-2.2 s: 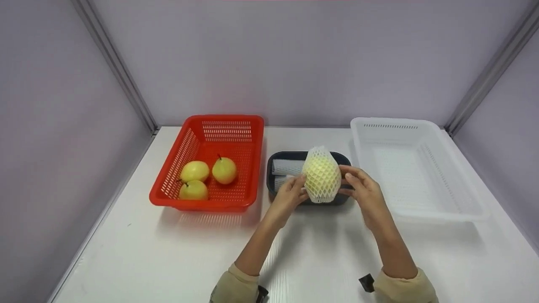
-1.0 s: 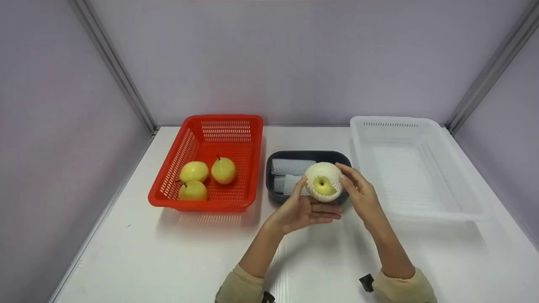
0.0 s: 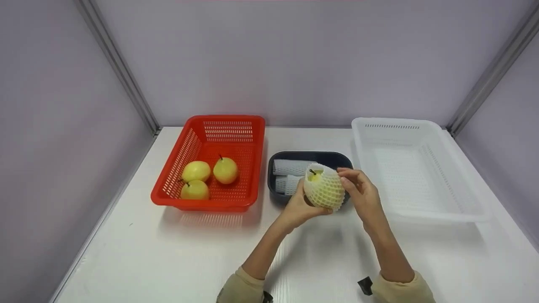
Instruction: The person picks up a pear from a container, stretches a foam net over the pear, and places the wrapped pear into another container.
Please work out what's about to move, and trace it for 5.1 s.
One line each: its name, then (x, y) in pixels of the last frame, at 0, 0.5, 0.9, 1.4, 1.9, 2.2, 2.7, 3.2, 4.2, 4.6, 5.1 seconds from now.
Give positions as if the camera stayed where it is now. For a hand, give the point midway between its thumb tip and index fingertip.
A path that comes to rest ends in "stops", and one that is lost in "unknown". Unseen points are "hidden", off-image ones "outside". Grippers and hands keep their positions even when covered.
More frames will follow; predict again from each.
yellow pear in white foam net: (324, 188) (318, 179) (329, 181) (337, 187) (338, 189) (336, 192) (339, 190) (357, 186) (404, 174) (411, 177) (403, 186)
left hand: (321, 193) (315, 182) (321, 188) (321, 193) (326, 193) (327, 196) (329, 193) (347, 190) (377, 197) stops
right hand: (340, 176) (334, 180) (335, 179) (340, 182) (339, 184) (337, 186) (344, 188) (359, 185) (406, 173) (412, 174) (405, 182)

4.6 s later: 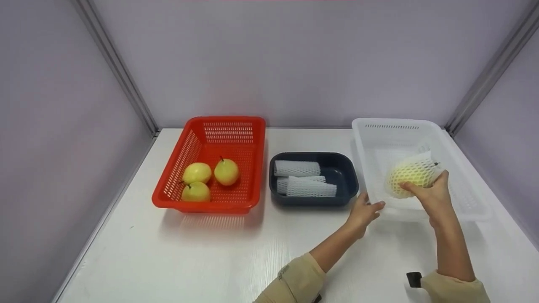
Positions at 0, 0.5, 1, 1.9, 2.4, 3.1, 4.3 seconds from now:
yellow pear in white foam net: (413, 177) (404, 186) (392, 191) (389, 193) (389, 193) (395, 194) (396, 194)
right hand: (413, 174) (406, 182) (393, 191) (389, 190) (389, 191) (397, 177) (406, 172)

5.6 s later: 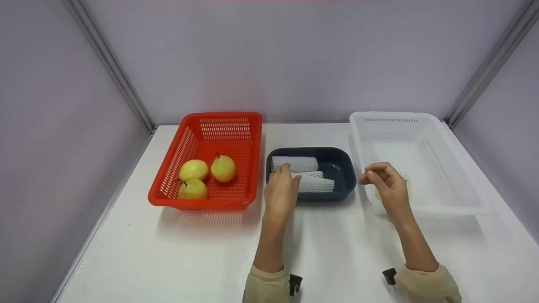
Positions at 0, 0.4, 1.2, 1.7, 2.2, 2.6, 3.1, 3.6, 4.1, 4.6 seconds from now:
left hand: (292, 171) (262, 176) (254, 179) (252, 179) (250, 176) (223, 160) (215, 156) (223, 163) (223, 164) (221, 159)
right hand: (366, 172) (337, 177) (277, 181) (258, 185) (255, 185) stops

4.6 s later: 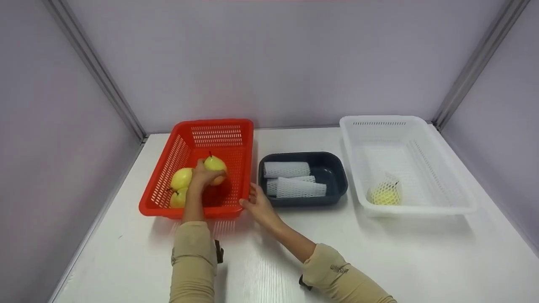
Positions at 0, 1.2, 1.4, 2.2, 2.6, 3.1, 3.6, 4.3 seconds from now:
yellow pear: (214, 170) (240, 159) (255, 165) (292, 189) (299, 205) (301, 215) (302, 223) (302, 226)
left hand: (213, 166) (240, 157) (255, 162) (292, 189) (297, 203) (299, 212) (299, 222) (297, 225)
right hand: (243, 192) (260, 177) (273, 172) (297, 189) (302, 201) (305, 210) (304, 219) (303, 221)

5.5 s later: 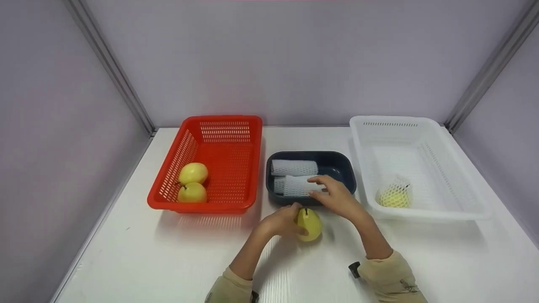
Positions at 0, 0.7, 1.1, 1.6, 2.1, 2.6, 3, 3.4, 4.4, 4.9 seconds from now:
white foam net sleeve: (307, 187) (307, 187) (308, 187) (308, 187) (307, 187) (307, 186) (307, 179) (313, 172) (325, 179) (326, 183)
left hand: (303, 222) (303, 218) (290, 199) (303, 217) (309, 223) (308, 223) (307, 220) (301, 199) (304, 192) (307, 191)
right hand: (308, 188) (309, 180) (309, 185) (308, 186) (308, 187) (310, 183) (314, 175) (323, 170) (324, 182) (321, 189)

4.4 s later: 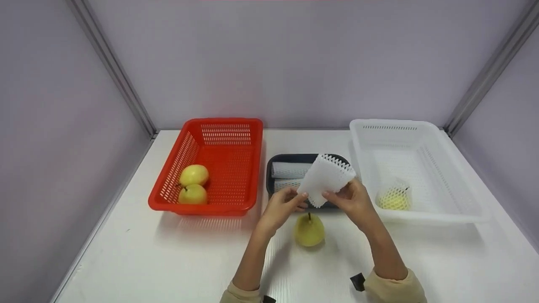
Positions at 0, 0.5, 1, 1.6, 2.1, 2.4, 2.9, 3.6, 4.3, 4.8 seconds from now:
white foam net sleeve: (325, 180) (326, 185) (324, 187) (326, 185) (322, 203) (317, 206) (314, 203) (310, 225) (309, 217) (308, 225)
left hand: (304, 194) (307, 193) (306, 191) (307, 194) (312, 196) (312, 198) (297, 192) (294, 213) (292, 208) (293, 217)

